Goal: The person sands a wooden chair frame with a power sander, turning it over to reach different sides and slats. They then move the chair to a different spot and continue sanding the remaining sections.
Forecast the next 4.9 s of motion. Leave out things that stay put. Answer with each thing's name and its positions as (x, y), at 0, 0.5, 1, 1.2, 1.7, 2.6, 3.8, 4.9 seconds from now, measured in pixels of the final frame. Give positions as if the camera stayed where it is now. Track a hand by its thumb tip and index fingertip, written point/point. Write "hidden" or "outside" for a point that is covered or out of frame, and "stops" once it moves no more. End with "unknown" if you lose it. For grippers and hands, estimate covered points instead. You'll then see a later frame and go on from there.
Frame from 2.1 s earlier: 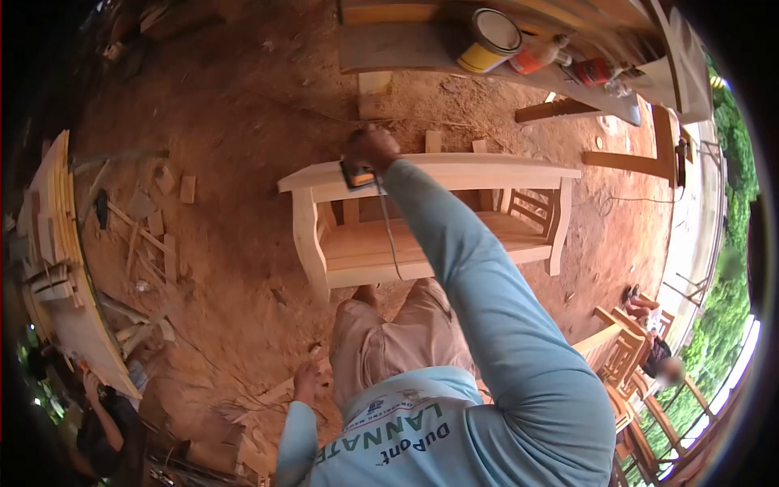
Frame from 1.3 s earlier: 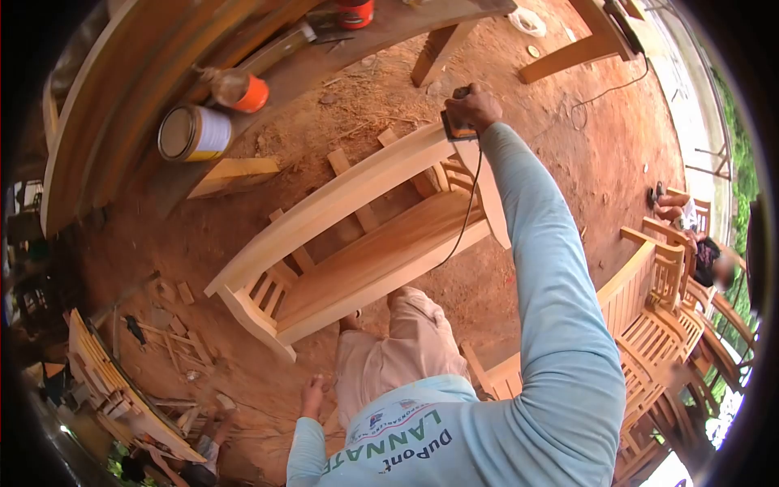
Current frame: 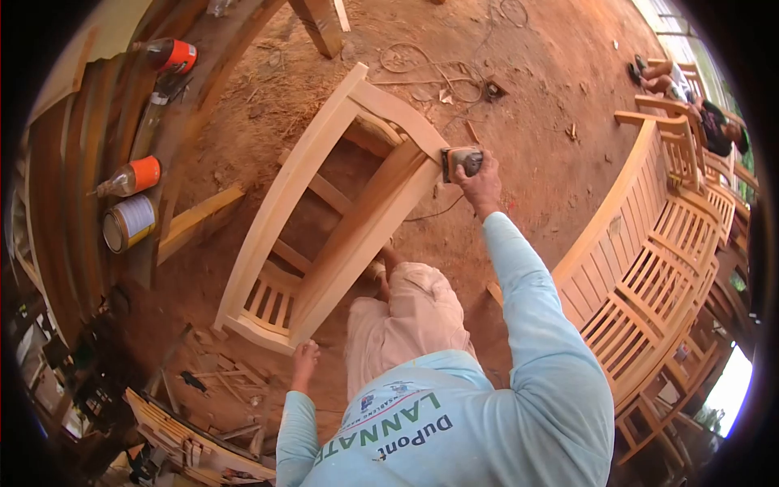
wooden chair frame: (329, 207) (329, 207) (329, 207) (329, 207) (329, 207) (331, 191) (321, 219) (321, 219)
orange and black power sander: (461, 163) (458, 172) (458, 164) (446, 171) (519, 162) (529, 142) (535, 111) outside
left hand: (312, 342)/(314, 341) (309, 362)/(309, 361) (318, 371)/(319, 369) (325, 357)/(323, 355) (397, 215)/(381, 212) (406, 98)/(393, 114) (460, 240)/(446, 245) (458, 291)/(462, 290)
right hand: (459, 167)/(481, 151) (457, 171)/(482, 161) (455, 166)/(481, 153) (443, 177)/(462, 153) (528, 161)/(533, 145) (541, 134)/(536, 126) (544, 108)/(544, 96) outside

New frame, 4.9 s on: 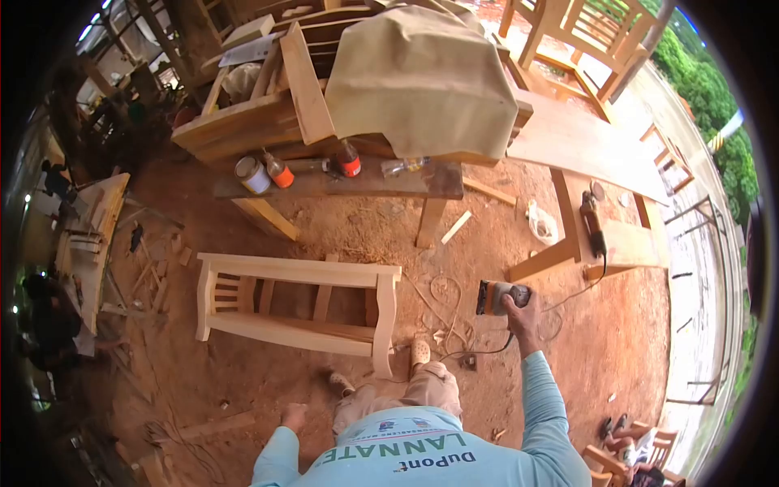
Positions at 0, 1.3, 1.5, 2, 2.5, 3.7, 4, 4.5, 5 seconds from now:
orange and black power sander: (502, 297) (461, 65) (467, 69) (469, 73) (449, 69) (433, 71) stops
left hand: (303, 407)/(306, 410) (346, 439)/(350, 443) (342, 432)/(349, 439) (340, 420)/(346, 425) (344, 425)/(350, 431) (339, 421)/(344, 428) (339, 419)/(345, 422) (327, 426)/(330, 430) (277, 435)/(282, 439)
right hand: (506, 295)/(523, 288) (453, 50)/(472, 56) (458, 58)/(482, 63) (461, 63)/(491, 65) (441, 61)/(473, 61) (452, 76)/(477, 72) (453, 254)/(459, 247) (438, 343)/(438, 341) (417, 334)/(420, 337)

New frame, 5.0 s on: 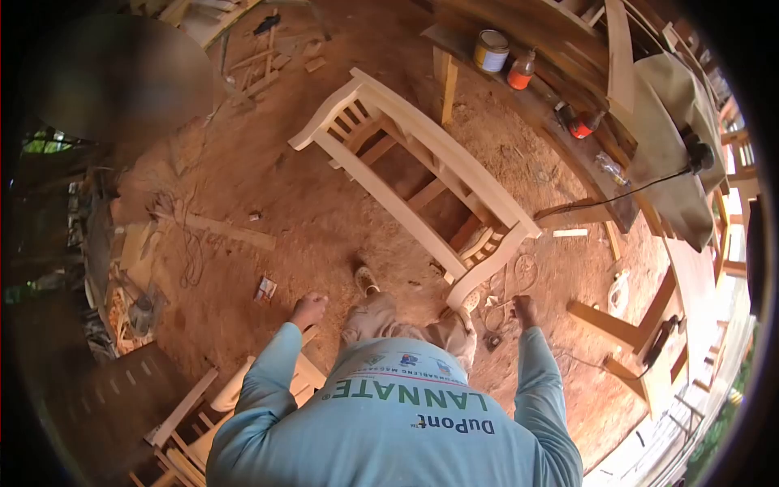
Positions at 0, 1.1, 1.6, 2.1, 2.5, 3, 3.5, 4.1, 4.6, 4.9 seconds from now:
wooden chair frame: (416, 183) (416, 183) (416, 183) (416, 183) (396, 191) (401, 196) (406, 217) (461, 260) (460, 249) (461, 237)
left hand: (325, 296)/(325, 302) (282, 236)/(283, 233) (286, 175)/(283, 183) (321, 96)/(313, 103) (331, 89)/(333, 100) (328, 89)/(331, 95) (334, 88)/(338, 99) (413, 127)/(410, 135) (399, 129)/(393, 135) (393, 124)/(389, 136)
right hand: (512, 297)/(511, 301) (466, 264)/(465, 267) (463, 281)/(463, 282) (504, 276)/(501, 280) (519, 268)/(512, 274) (516, 265)/(515, 271) (541, 309)/(537, 315) (587, 371)/(580, 379) (586, 360)/(581, 368) (590, 344)/(588, 355)

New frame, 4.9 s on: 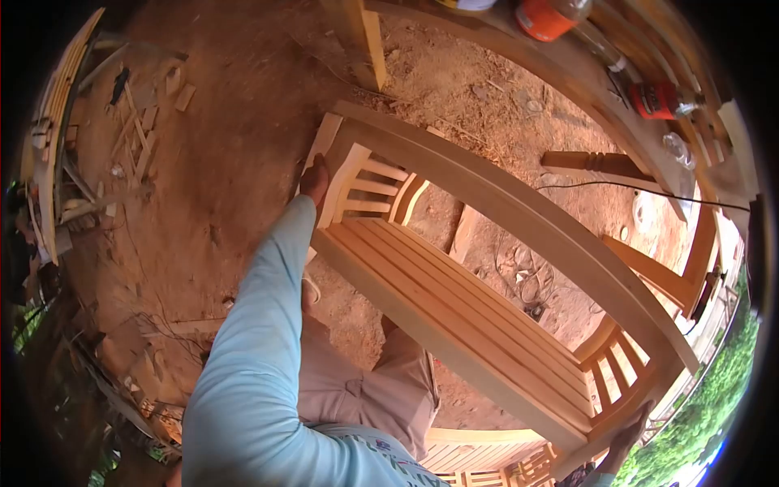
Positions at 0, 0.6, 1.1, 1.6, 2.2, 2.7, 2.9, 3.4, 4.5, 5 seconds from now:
wooden chair frame: (487, 280) (477, 299) outside outside (412, 384) (280, 339) (243, 300) (231, 287) (236, 285) (243, 279)
left hand: (317, 152)/(321, 165) (383, 447)/(399, 413) outside outside outside/(173, 478) (42, 375)/(68, 363) (50, 320)/(72, 295) (74, 332)/(95, 315) (67, 350)/(90, 323) (20, 238)/(49, 217)
right hand: (652, 407)/(650, 398) (636, 454)/(635, 435) outside unknown

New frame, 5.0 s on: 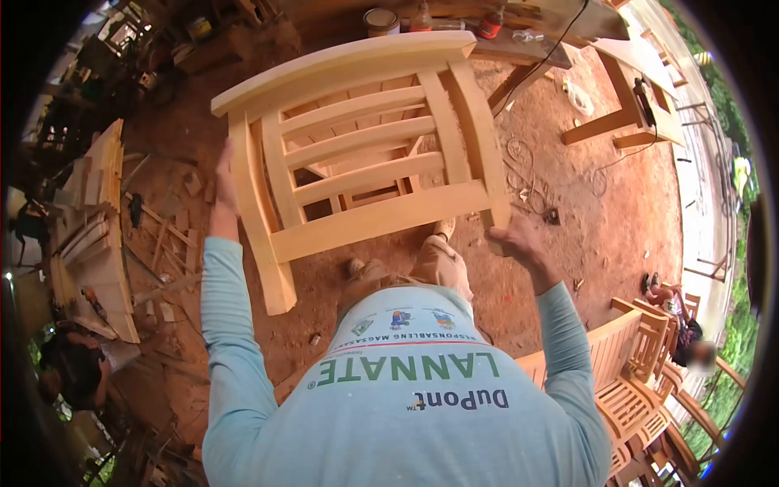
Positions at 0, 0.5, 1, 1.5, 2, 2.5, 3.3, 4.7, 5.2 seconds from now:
wooden chair frame: (363, 158) (372, 153) (371, 145) (362, 136) (374, 149) stops
orange and black power sander: outside outside outside outside outside outside outside (618, 20) (620, 130)
left hand: (231, 142)/(256, 137) (252, 129)/(266, 134) (245, 115)/(238, 118) (433, 192)/(432, 171) (594, 255)/(589, 242) (594, 212)/(585, 200) (528, 292)/(523, 295) (527, 284)/(522, 291) (496, 340)/(493, 344)
right hand: (490, 231)/(491, 218) (493, 246)/(496, 234) (521, 207)/(508, 204) (522, 285)/(523, 285) (568, 292)/(566, 294) (609, 192)/(607, 187) outside (621, 21)/(620, 11) (612, 116)/(613, 82)

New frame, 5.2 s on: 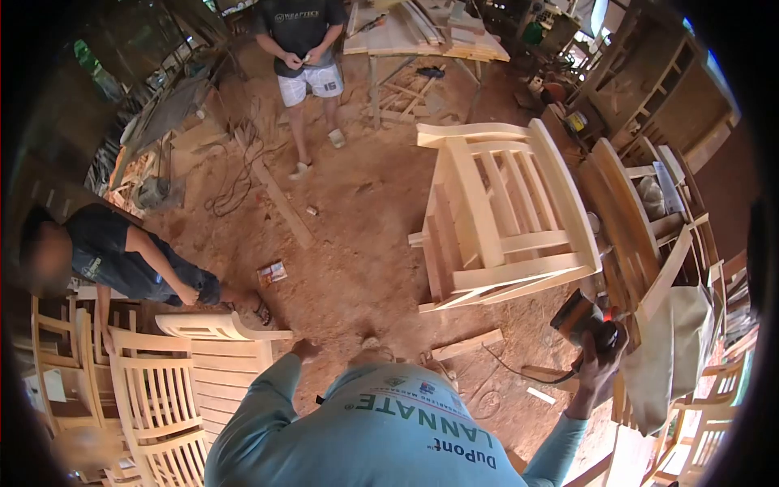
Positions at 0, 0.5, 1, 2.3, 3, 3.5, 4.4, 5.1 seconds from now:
orange and black power sander: (588, 324) (562, 268) (553, 257) (559, 296) (459, 276) (479, 271) (493, 269) (468, 271)
left hand: (324, 348)/(316, 349) (310, 288)/(306, 297) (356, 221)/(356, 221) (374, 124)/(374, 126) (553, 140)/(560, 136) (549, 151)/(559, 144) (549, 151)/(559, 145) unknown
right hand: (591, 335)/(616, 322) (561, 266)/(590, 249) (553, 240)/(582, 222) (562, 276)/(593, 283) (467, 267)/(496, 291) (487, 262)/(514, 278) (503, 260)/(527, 272) (477, 266)/(502, 278)

